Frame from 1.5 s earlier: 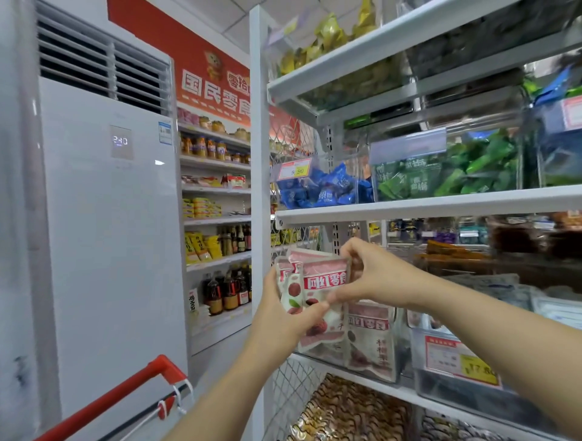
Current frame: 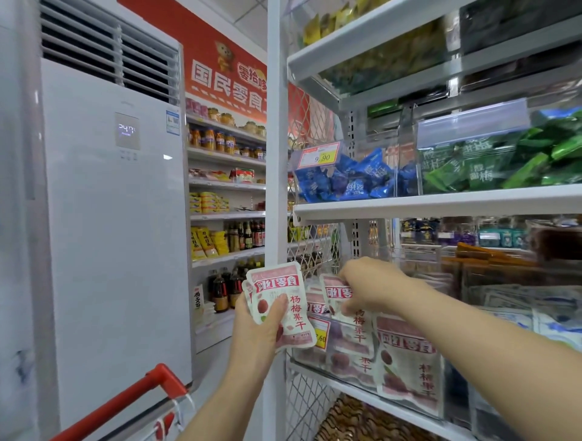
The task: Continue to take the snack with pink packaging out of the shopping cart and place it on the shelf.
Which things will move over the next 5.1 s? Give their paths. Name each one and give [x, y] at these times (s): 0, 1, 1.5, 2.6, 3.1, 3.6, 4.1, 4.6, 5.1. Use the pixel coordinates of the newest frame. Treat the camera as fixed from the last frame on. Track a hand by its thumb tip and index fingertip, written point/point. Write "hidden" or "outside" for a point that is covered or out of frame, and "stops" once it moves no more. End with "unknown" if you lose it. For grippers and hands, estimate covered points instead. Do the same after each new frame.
pink dried bayberry packet: [350, 316] [351, 341] [357, 349] [364, 352] stops
pink dried bayberry packet: [282, 305] [275, 308] [267, 309] [295, 300] [306, 289] [303, 313] [307, 319] [335, 334] [335, 334]
pink dried bayberry packet: [248, 293] [247, 293] [237, 293] [252, 288] [254, 317] [255, 328] [261, 326] [272, 317] [294, 316]
left hand: [284, 299]/[271, 288] [281, 297]/[269, 287] [273, 296]/[259, 283] [266, 279]/[264, 275] [254, 306]/[252, 299] [253, 316]/[252, 312] [260, 314]/[259, 309] [278, 314]/[272, 302] [300, 311]/[297, 299]
right hand: [343, 315]/[352, 299] [351, 330]/[362, 304] [352, 341]/[363, 316] [308, 299]/[311, 289] [317, 286]/[309, 253] [320, 303]/[313, 292] [331, 317]/[338, 308] [344, 308]/[347, 313] [334, 332]/[312, 286]

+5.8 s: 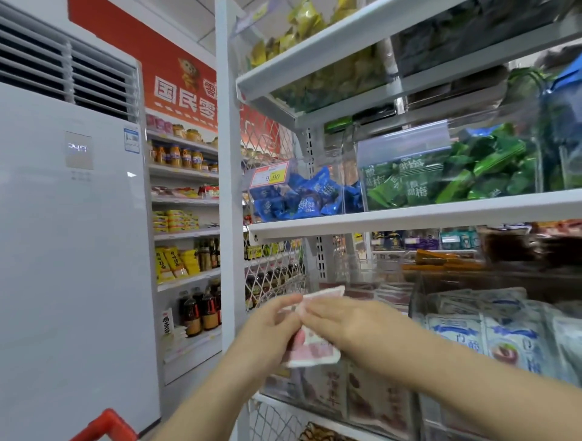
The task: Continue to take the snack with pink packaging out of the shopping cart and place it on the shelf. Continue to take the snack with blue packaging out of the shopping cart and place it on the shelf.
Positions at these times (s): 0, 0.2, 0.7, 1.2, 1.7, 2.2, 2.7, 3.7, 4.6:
pink dried bayberry packet: [312, 332] [361, 273] [386, 291] [383, 296] hidden hidden hidden hidden hidden
left hand: [300, 309]/[305, 296] [317, 298]/[319, 279] [328, 309]/[337, 309] [326, 309]/[338, 311] [308, 317]/[316, 301] outside outside outside outside
right hand: [335, 336]/[308, 325] [389, 272]/[357, 263] [392, 309]/[386, 295] [387, 311]/[375, 287] [315, 322]/[306, 298] outside outside outside outside

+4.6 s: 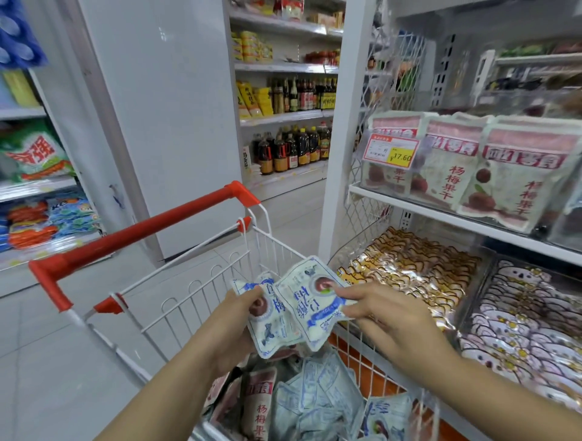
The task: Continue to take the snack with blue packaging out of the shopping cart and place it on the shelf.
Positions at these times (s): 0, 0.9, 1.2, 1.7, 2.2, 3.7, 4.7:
bunch of blue-and-white plum packets: [291, 305] [333, 274] [392, 293] [555, 209] outside outside hidden
left hand: [264, 291]/[275, 294] [321, 261]/[305, 239] [389, 268]/[367, 250] outside/[537, 130] outside outside [291, 344]/[297, 328]
right hand: [351, 315]/[347, 314] [352, 303]/[361, 283] [420, 298]/[415, 248] [572, 172]/outside outside outside outside/[316, 401]

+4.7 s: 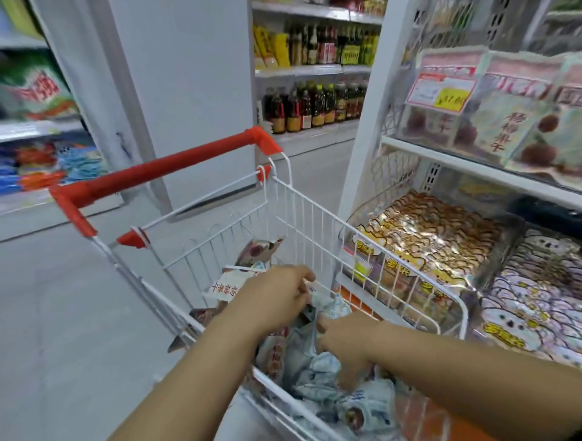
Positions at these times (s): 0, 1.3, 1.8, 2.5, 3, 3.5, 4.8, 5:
bunch of blue-and-white plum packets: hidden [348, 281] [338, 294] [335, 281] [327, 282] [319, 259] outside outside
blue-and-white plum packet: hidden [372, 253] [391, 226] [423, 179] [350, 242] [370, 257] outside outside
left hand: [309, 293]/[315, 279] [371, 276]/[375, 278] [340, 292]/[352, 282] [333, 274]/[345, 268] [319, 263]/[330, 243] [337, 246]/[314, 229] outside outside
right hand: [341, 385]/[325, 349] [373, 302]/[383, 302] unknown

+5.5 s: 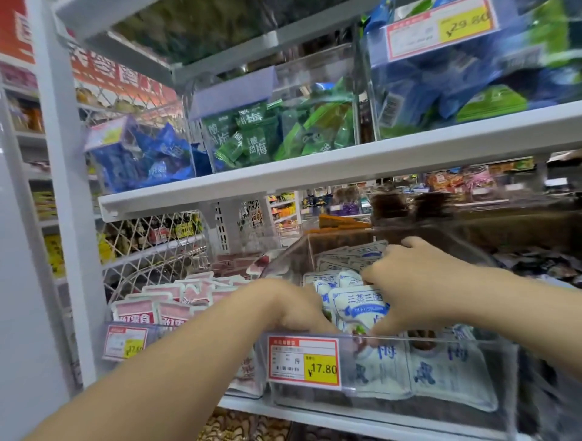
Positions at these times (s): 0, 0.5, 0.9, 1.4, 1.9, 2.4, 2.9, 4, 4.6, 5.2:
bunch of blue-and-white plum packets: [366, 336] [368, 339] [365, 338] [369, 342] [378, 351] stops
left hand: [353, 342]/[310, 299] [351, 350]/[357, 334] [358, 349]/[341, 327] [357, 322]/[325, 305] [299, 335]/[294, 267] outside outside outside outside outside
right hand: [362, 338]/[382, 296] [365, 350]/[367, 296] [357, 343]/[373, 297] [379, 334]/[373, 280] [274, 357]/[276, 321] outside outside outside outside outside

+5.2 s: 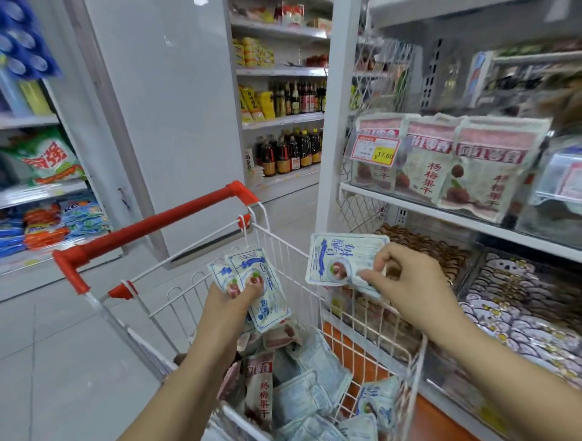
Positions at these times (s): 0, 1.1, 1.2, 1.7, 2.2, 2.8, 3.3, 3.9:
bunch of blue-and-white plum packets: [253, 286] [508, 136] [575, 71] outside outside outside outside outside
blue-and-white plum packet: [347, 261] [538, 136] outside outside outside outside outside outside
left hand: [264, 285]/[258, 275] [547, 127]/[499, 105] outside/[547, 46] outside outside [568, 152]/outside [563, 153]/outside outside
right hand: [360, 277]/[374, 276] [520, 143]/[530, 95] [569, 105]/outside outside outside outside outside outside

